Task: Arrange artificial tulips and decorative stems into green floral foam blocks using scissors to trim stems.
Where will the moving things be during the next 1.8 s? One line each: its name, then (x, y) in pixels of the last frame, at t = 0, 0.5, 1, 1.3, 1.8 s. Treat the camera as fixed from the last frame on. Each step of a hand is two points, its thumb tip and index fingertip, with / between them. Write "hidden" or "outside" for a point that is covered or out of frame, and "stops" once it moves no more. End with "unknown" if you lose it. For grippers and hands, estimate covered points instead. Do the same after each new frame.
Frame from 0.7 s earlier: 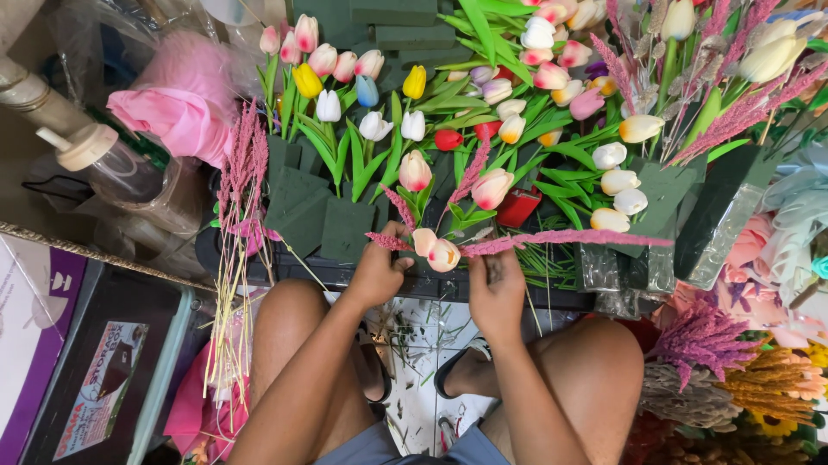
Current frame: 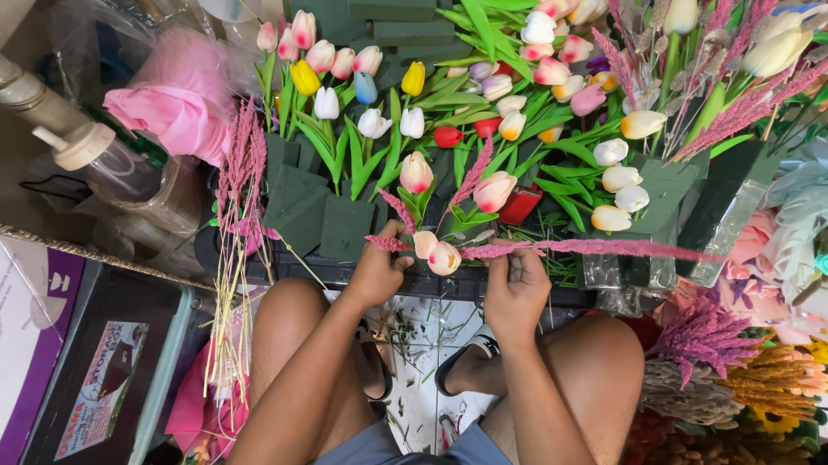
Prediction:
long pink decorative grass stem: (618, 247) (604, 243) (571, 243) (549, 234) (543, 241)
right hand: (497, 249)/(492, 243) (498, 248)/(493, 241) (483, 253)/(477, 251) (473, 250)/(466, 251) (478, 255)/(470, 246)

